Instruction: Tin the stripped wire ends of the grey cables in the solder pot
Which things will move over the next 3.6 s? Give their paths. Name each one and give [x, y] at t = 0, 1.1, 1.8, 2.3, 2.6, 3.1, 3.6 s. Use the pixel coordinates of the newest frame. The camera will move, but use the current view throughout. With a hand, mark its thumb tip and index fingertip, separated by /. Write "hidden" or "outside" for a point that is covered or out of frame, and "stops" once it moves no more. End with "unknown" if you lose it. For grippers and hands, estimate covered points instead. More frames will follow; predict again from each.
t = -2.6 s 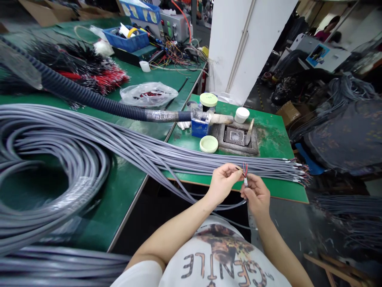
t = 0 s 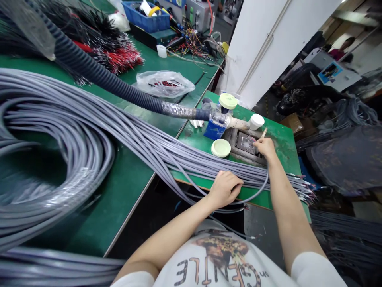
grey cable with stripped wire ends: [264, 183] [268, 186] [257, 214] [257, 218] [256, 210] [256, 214] [256, 216]
left hand: [240, 185]/[243, 186] [240, 185]/[244, 186] [248, 177]/[249, 178] [253, 185]/[258, 180] [258, 189]/[259, 189] [259, 199]/[261, 199] [256, 199]/[259, 201]
right hand: [255, 144]/[255, 145] [257, 146]/[259, 151] [251, 187]/[249, 184] [252, 190]/[247, 192] [263, 185]/[260, 181] [262, 183]/[262, 174] [257, 189]/[251, 184]

